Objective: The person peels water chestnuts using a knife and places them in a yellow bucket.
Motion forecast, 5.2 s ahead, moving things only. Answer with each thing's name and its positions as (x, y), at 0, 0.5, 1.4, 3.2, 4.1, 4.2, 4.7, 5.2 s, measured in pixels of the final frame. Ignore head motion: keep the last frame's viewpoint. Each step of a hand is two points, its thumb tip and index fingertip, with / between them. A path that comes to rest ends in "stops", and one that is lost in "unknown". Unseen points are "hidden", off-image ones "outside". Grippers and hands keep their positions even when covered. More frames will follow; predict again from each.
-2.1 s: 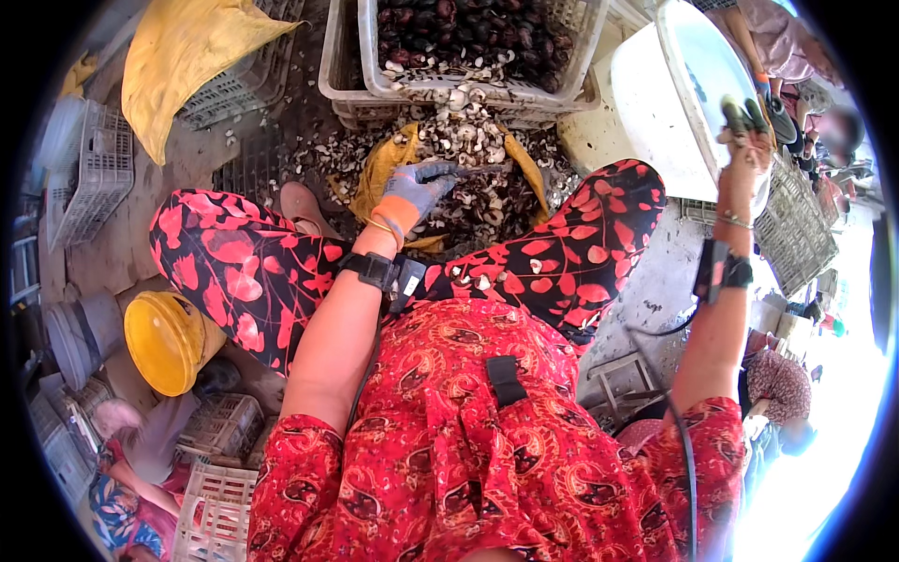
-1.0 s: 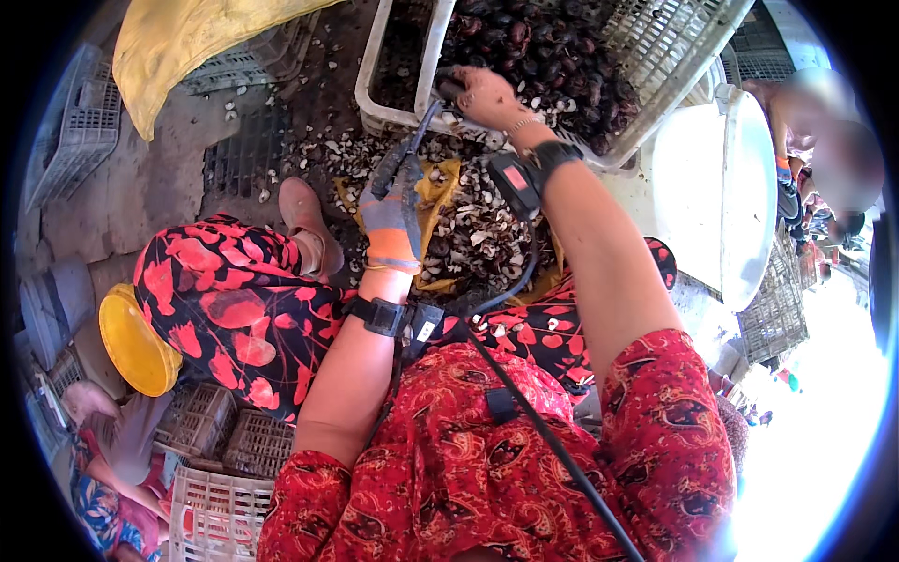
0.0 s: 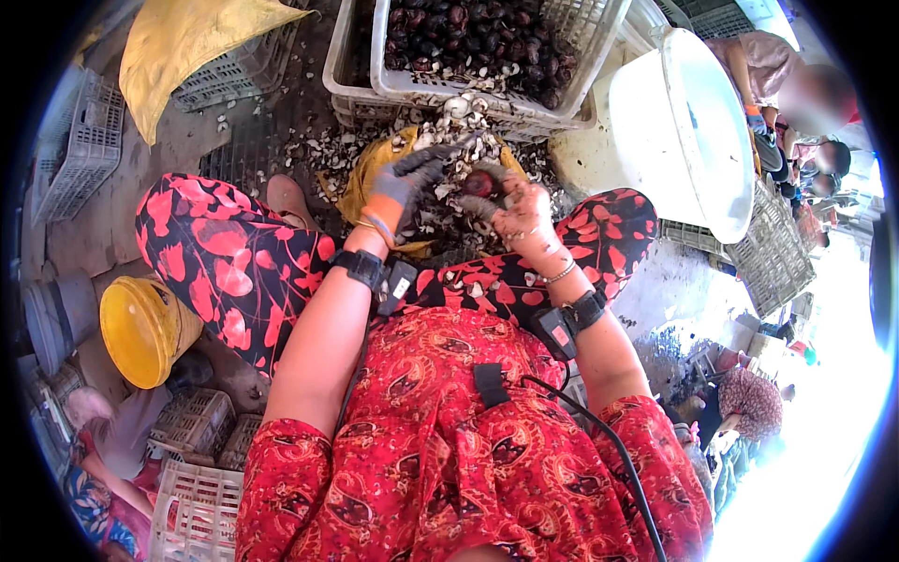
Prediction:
small peeling knife: (447, 150) (484, 173) (470, 153) (459, 178) (503, 184) (446, 153) (487, 178) (490, 178)
water chestnut: (479, 184) (506, 184) (479, 186) hidden hidden hidden hidden hidden
water chestnut: hidden (400, 174) hidden hidden hidden (514, 193) stops
left hand: (438, 168)/(443, 156) (472, 186)/(481, 166) (459, 174)/(461, 152) (442, 188)/(447, 176) (465, 188)/(487, 175) (434, 174)/(447, 156) (469, 194)/(477, 175) (475, 195)/(488, 179)
right hand: (466, 204)/(479, 170) (512, 198)/(512, 173) (470, 201)/(484, 189) (497, 218)/(494, 195) (509, 203)/(508, 181) (502, 207)/(501, 177) (522, 216)/(521, 179) (504, 220)/(513, 187)

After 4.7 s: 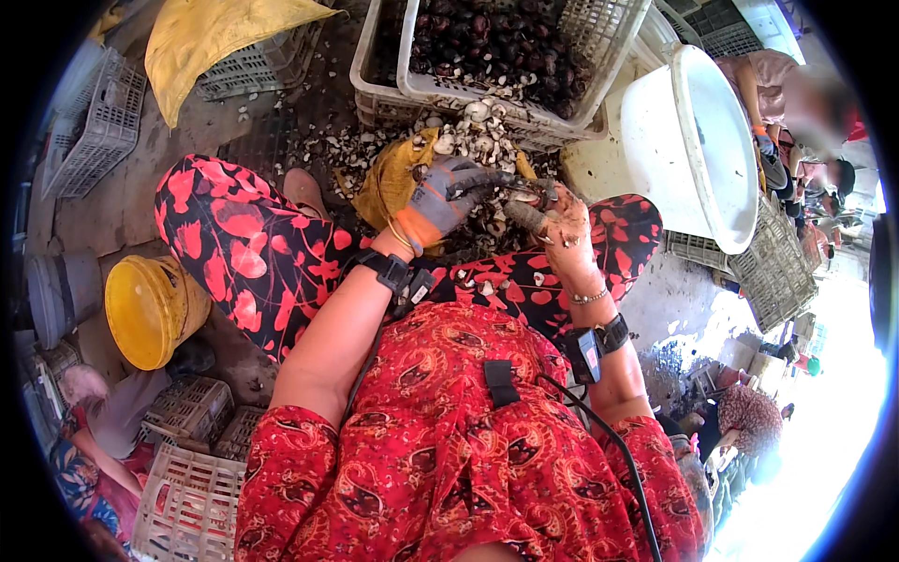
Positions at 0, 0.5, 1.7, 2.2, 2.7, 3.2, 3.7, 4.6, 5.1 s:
small peeling knife: (506, 180) (509, 179) (480, 160) (458, 157) (457, 163) (475, 171) (494, 164) (479, 156) (432, 121)
water chestnut: hidden hidden hidden hidden hidden hidden hidden (511, 220) (519, 174)
water chestnut: (527, 198) (532, 199) (509, 187) (490, 178) (487, 178) (497, 179) (508, 182) (501, 183) hidden
left hand: (487, 194)/(496, 176) (494, 195)/(507, 180) (466, 174)/(470, 160) (452, 170)/(457, 155) (453, 173)/(456, 161) (467, 182)/(474, 166) (475, 176)/(484, 160) (465, 169)/(470, 157) (416, 146)/(416, 135)
right hand: (537, 219)/(538, 184) (521, 219)/(531, 189) (526, 184)/(517, 178) (513, 186)/(505, 180) (503, 185)/(498, 176) (514, 184)/(507, 177) (527, 189)/(527, 171) (521, 193)/(521, 185) (516, 124)/(501, 138)

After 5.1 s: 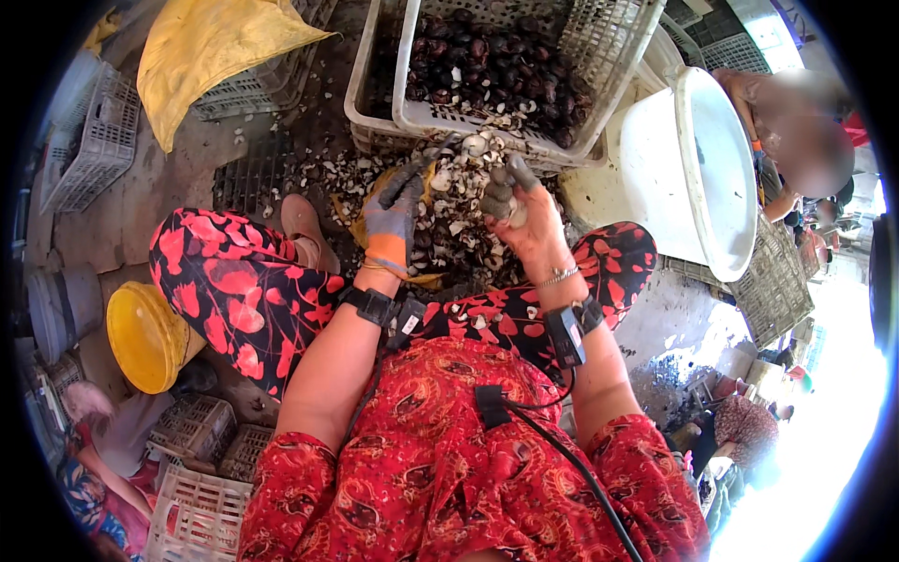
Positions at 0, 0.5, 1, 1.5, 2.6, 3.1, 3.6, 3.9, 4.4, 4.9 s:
small peeling knife: (430, 156) (391, 142) (391, 145) (407, 140) (513, 218) (465, 177) (475, 193) (476, 192) (502, 200) (495, 206)
water chestnut: hidden hidden hidden (458, 141) (526, 229) (514, 231) hidden hidden hidden hidden
water chestnut: hidden hidden hidden hidden hidden hidden (503, 224) (528, 225) (548, 209) (519, 240)
left hand: (414, 183)/(414, 170) (388, 173)/(382, 159) (385, 177)/(382, 164) (407, 162)/(406, 150) (484, 226)/(502, 213) (456, 202)/(459, 183) (470, 213)/(477, 196) (466, 208)/(471, 192) (472, 217)/(477, 200) (478, 231)/(488, 214)
right hand: (515, 162)/(499, 178) (427, 97)/(436, 79) (418, 92)/(422, 82) (470, 155)/(465, 151) (511, 242)/(513, 221) (502, 250)/(506, 227) (488, 235)/(492, 216) (513, 236)/(512, 217) (528, 219)/(544, 196) (515, 256)/(515, 234)

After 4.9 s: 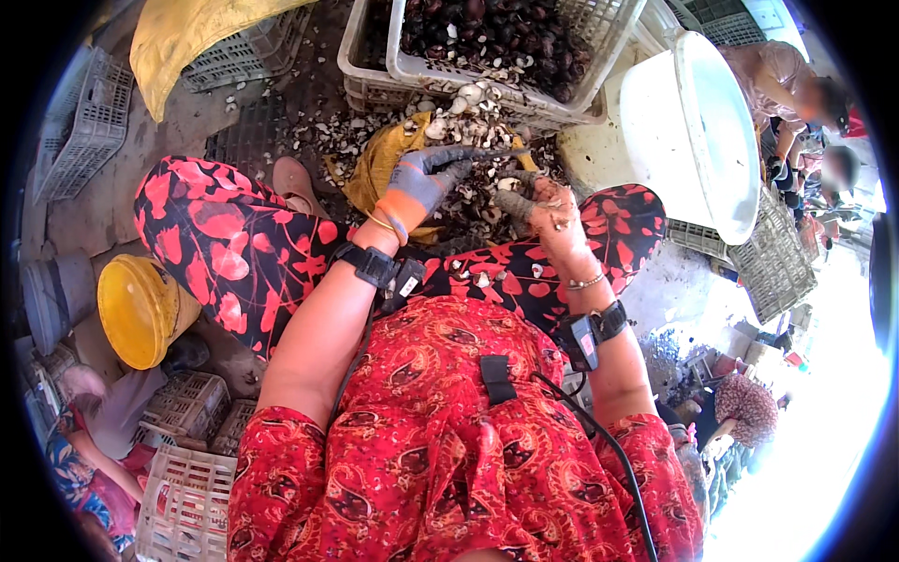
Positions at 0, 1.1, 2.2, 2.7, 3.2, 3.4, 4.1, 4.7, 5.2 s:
small peeling knife: (490, 152) (489, 142) (495, 149) (492, 149) (483, 150) (486, 153) (491, 156) (485, 154) (444, 117)
water chestnut: hidden (532, 212) (518, 202) (519, 209) (517, 208) (516, 210) (516, 206) (509, 210) (504, 191)
water chestnut: (517, 187) (523, 174) (517, 170) (512, 166) (509, 175) (510, 171) (511, 169) (503, 173) (494, 174)
left hand: (474, 178)/(483, 160) (464, 154)/(475, 141) (474, 165)/(483, 150) (467, 167)/(478, 148) (463, 164)/(474, 147) (473, 166)/(485, 150) (474, 174)/(484, 157) (471, 170)/(475, 154) (426, 141)/(427, 128)
right hand: (513, 203)/(512, 182) (540, 174)/(527, 165) (532, 171)/(524, 162) (527, 171)/(518, 164) (526, 174)/(528, 159) (525, 176)/(519, 163) (523, 173)/(516, 158) (517, 177)/(509, 167) (513, 148)/(494, 148)

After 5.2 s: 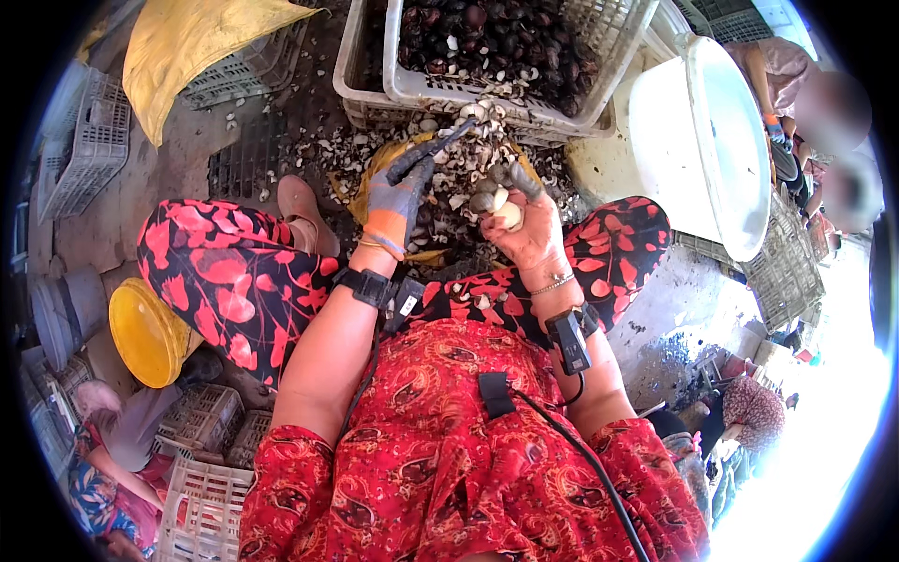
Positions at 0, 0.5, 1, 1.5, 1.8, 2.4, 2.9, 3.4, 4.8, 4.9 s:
small peeling knife: (447, 138) (393, 116) (383, 108) (479, 163) (457, 149) (504, 188) (474, 166) (502, 165) (490, 174) (482, 175)
water chestnut: hidden hidden (429, 69) (484, 192) (505, 189) (533, 209) (519, 211) hidden hidden hidden
water chestnut: hidden hidden hidden hidden hidden hidden hidden (412, 192) (487, 219) (496, 211)
left hand: (429, 164)/(429, 149) (388, 147)/(382, 135) (386, 140)/(382, 131) (469, 185)/(477, 167) (445, 169)/(447, 152) (488, 200)/(497, 181) (453, 181)/(459, 167) (485, 196)/(501, 182) (472, 193)/(476, 177) (471, 194)/(477, 178)
right hand: (518, 171)/(499, 171) (425, 69)/(422, 52) (423, 80)/(424, 67) (476, 208)/(476, 180) (502, 205)/(504, 185) (525, 224)/(524, 195) (511, 233)/(512, 203) (489, 224)/(505, 192) (488, 237)/(489, 224) (496, 227)/(497, 217)

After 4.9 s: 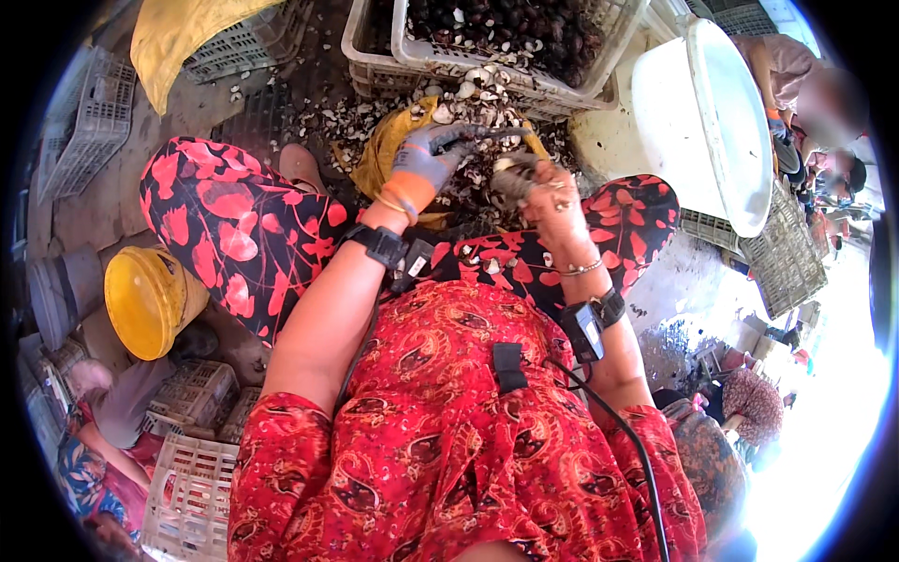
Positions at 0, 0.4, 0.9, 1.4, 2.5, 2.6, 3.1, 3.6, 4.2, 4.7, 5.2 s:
small peeling knife: (492, 133) (537, 159) (494, 111) (494, 122) (498, 129) (518, 141) (516, 136) (510, 135) (512, 138) (496, 133) (489, 135)
water chestnut: (506, 166) (545, 161) (553, 155) (538, 152) (532, 157) (530, 159) (528, 157) (530, 157) (535, 155) (523, 164) (519, 162)
left hand: (481, 151)/(487, 136) (491, 156)/(507, 142) (470, 136)/(478, 118) (482, 144)/(497, 130) (484, 148)/(492, 134) (496, 152)/(505, 140) (494, 152)/(500, 138) (489, 152)/(500, 136) (490, 148)/(501, 134) (485, 148)/(493, 136) (478, 147)/(487, 132)
right hand: (506, 181)/(507, 173) (525, 171)/(528, 151) (547, 166)/(549, 149) (550, 160)/(538, 149) (549, 160)/(536, 149) (546, 162)/(534, 150) (544, 164)/(532, 154) (545, 161)/(534, 153) (545, 165)/(541, 148) (539, 167)/(530, 152) (545, 165)/(532, 154)

